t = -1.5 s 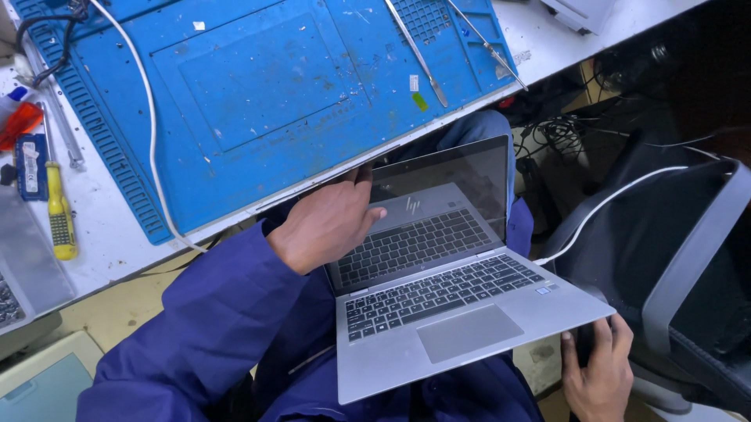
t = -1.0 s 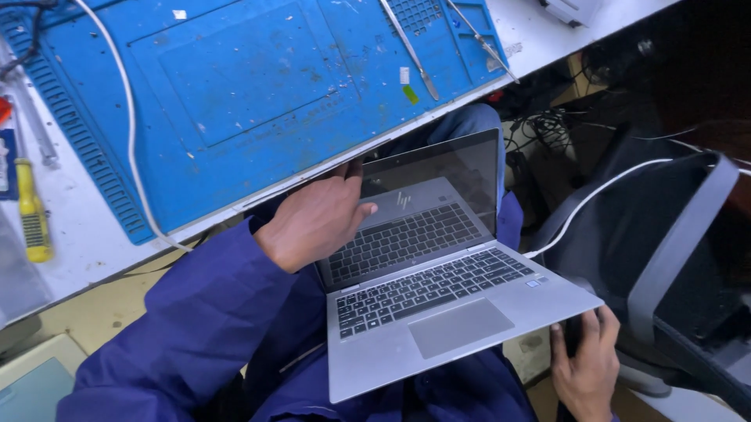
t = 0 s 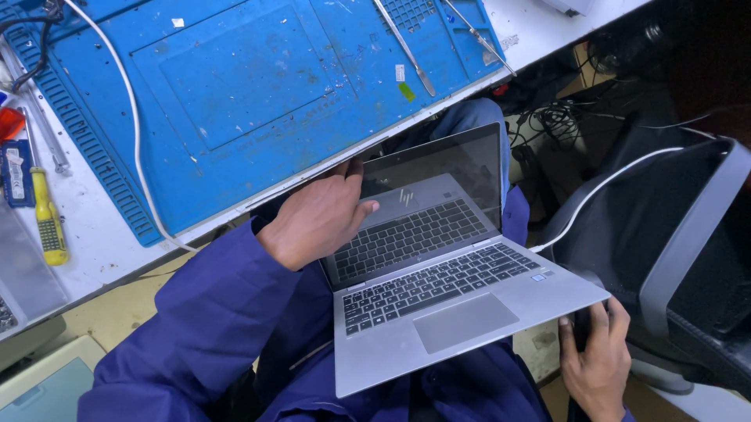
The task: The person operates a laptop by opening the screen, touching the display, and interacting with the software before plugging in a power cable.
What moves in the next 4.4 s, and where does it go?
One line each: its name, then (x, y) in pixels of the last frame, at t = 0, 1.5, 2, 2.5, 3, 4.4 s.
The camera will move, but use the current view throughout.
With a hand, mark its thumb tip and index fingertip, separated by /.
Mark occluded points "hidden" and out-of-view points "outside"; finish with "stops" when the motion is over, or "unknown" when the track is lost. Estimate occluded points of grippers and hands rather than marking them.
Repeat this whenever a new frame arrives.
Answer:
left hand: (373, 206)/(355, 194) (374, 205)/(353, 199) (372, 206)/(356, 164) (373, 208)/(355, 163) (370, 206)/(353, 181) (365, 200)/(349, 203)

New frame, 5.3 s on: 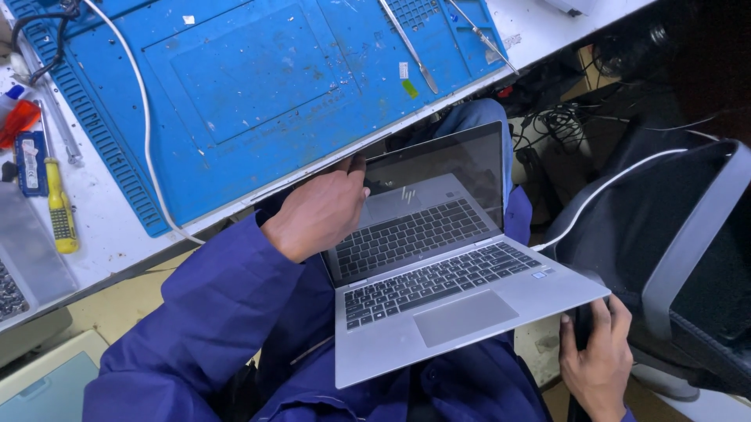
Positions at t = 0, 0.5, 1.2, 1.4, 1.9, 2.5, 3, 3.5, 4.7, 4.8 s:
left hand: (366, 193)/(361, 166) (370, 195)/(354, 196) (372, 198)/(360, 161) stops

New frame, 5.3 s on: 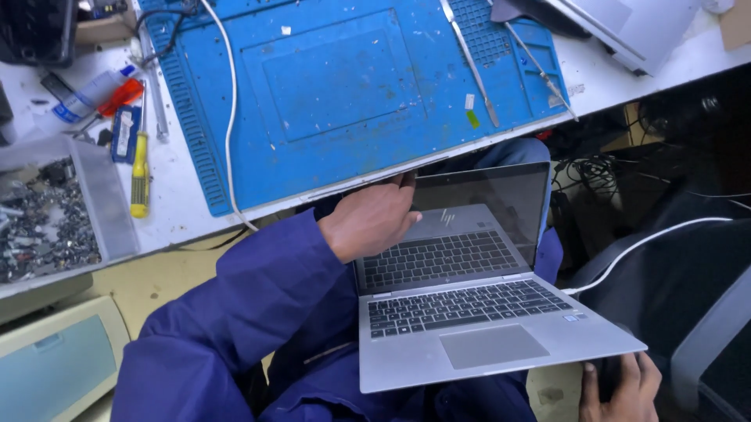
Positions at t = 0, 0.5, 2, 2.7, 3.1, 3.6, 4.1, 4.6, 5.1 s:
left hand: (419, 214)/(402, 205) (416, 214)/(397, 216) (413, 216)/(405, 179) (415, 217)/(404, 195) (414, 218)/(401, 197) (413, 218)/(405, 183) (411, 218)/(404, 190) (412, 222)/(392, 213) (412, 223)/(403, 187)

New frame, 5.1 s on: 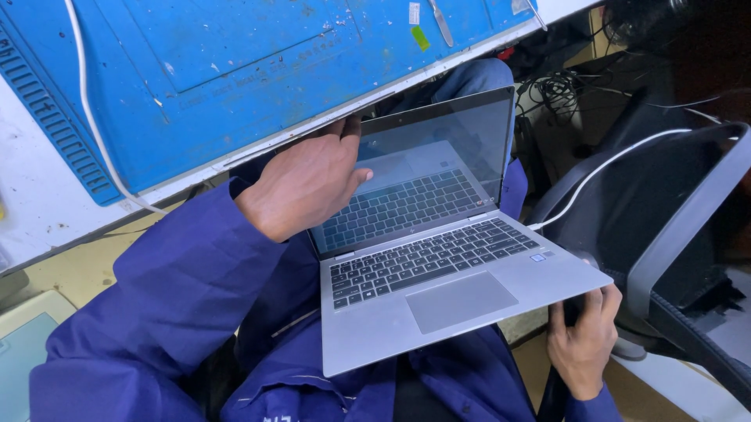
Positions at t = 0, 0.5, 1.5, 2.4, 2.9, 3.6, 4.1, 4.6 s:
left hand: (368, 173)/(353, 131) (370, 172)/(346, 160) (369, 164)/(355, 121) (374, 168)/(355, 138) (377, 171)/(344, 167) stops
right hand: (557, 297)/(582, 272) (557, 298)/(583, 273) (677, 287)/(683, 250) (474, 192)/(448, 185) (475, 191)/(440, 200) (466, 195)/(435, 205) (465, 195)/(435, 204) (468, 196)/(443, 204)

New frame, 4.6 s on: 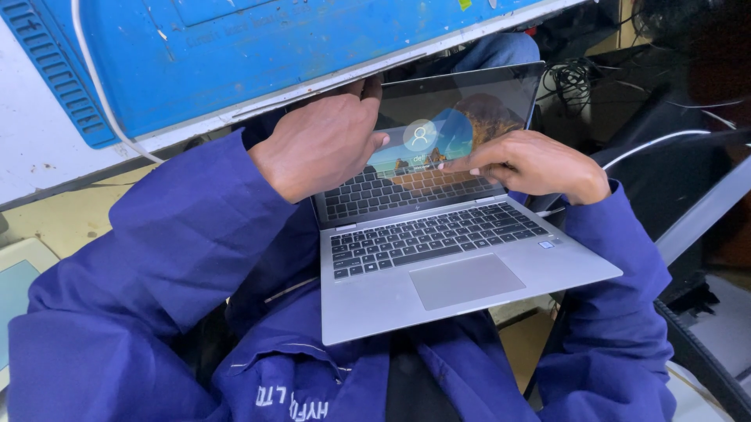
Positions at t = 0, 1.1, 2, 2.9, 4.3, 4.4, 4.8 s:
silver HP laptop: (426, 213) (424, 213) (425, 212) (409, 214) stops
left hand: (393, 132)/(354, 132) (390, 132)/(356, 131) (383, 139)/(355, 131) (366, 131)/(370, 79) (378, 118)/(388, 85) (380, 118)/(388, 93) (375, 119)/(384, 97)
right hand: (480, 172)/(453, 178) (479, 172)/(445, 175) (488, 175)/(456, 164) (410, 196)/(359, 204) (374, 210)/(312, 228) (374, 212)/(314, 229) (389, 203)/(332, 215)

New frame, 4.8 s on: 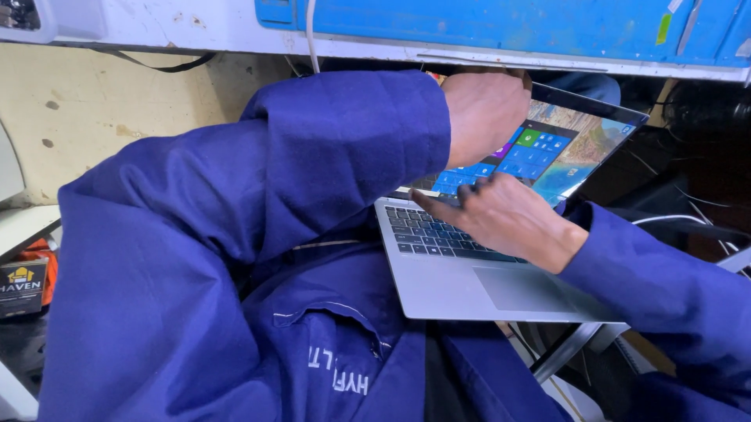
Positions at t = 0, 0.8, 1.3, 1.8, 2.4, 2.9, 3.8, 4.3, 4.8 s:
left hand: (488, 110)/(506, 92) (480, 107)/(512, 76) (476, 105)/(513, 70) (476, 105)/(515, 70) (478, 111)/(515, 72) (479, 110)/(513, 74) (482, 108)/(519, 69) (497, 109)/(521, 73) (492, 111)/(515, 77)
right hand: (475, 197)/(415, 189) (598, 177)/(615, 129) (593, 179)/(612, 131) (587, 186)/(598, 143) (587, 289)/(560, 233) (555, 336)/(526, 278) (457, 200)/(402, 195) (454, 200)/(383, 196) (452, 205)/(389, 194)

